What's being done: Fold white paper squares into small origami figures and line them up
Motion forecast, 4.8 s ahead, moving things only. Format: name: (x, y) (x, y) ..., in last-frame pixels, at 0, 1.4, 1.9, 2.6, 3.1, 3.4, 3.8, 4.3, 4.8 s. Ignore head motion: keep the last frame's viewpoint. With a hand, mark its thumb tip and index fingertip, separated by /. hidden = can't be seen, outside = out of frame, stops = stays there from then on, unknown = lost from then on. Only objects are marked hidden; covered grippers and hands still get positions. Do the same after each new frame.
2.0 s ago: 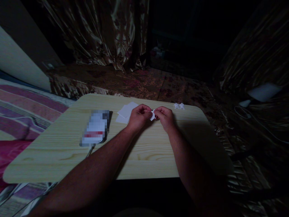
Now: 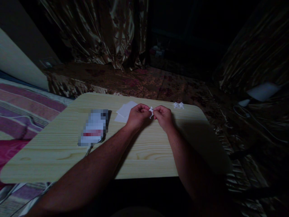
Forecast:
small white origami figure: (151, 112) (153, 113) (152, 113) (151, 111) (150, 112) (149, 115) (149, 116) stops

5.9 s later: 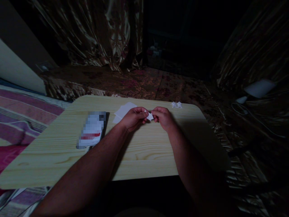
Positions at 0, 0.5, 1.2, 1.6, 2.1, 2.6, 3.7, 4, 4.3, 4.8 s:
small white origami figure: (149, 116) (149, 116) (146, 109) (145, 108) (145, 110) (147, 115) (146, 110) (145, 107) (146, 106) (148, 106)
left hand: (149, 115)/(148, 115) (148, 115)/(147, 114) (144, 110)/(143, 108) (144, 109)/(142, 109) (144, 110)/(143, 109) (147, 114)/(146, 112) (144, 110)/(143, 109) (143, 109)/(142, 108) (144, 109)/(143, 108) (148, 111)/(145, 110)

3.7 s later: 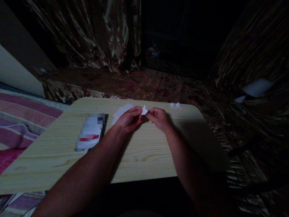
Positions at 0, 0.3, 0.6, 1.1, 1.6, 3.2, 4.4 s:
small white origami figure: (144, 111) (144, 108) (145, 108) (147, 107) (156, 102) (184, 104) hidden
left hand: (143, 112)/(142, 110) (142, 111)/(141, 109) (143, 110)/(141, 109) (147, 113)/(144, 111) (152, 116)/(150, 114) (154, 119)/(152, 119) (154, 119)/(152, 120)
right hand: (146, 115)/(149, 116) (147, 114)/(149, 116) (147, 113)/(148, 114) (149, 111)/(150, 111) (158, 106)/(159, 106) (186, 107)/(186, 106) unknown

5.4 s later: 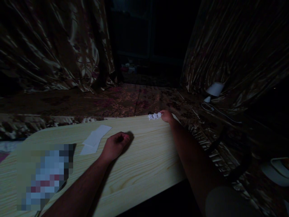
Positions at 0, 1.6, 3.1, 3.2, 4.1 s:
white paper sheet: (97, 136) (97, 136) (101, 141) stops
left hand: (130, 138)/(129, 139) (100, 149)/(100, 146) (101, 149)/(93, 143) stops
right hand: (162, 117)/(159, 113) (139, 139)/(140, 144) (137, 140)/(139, 144) stops

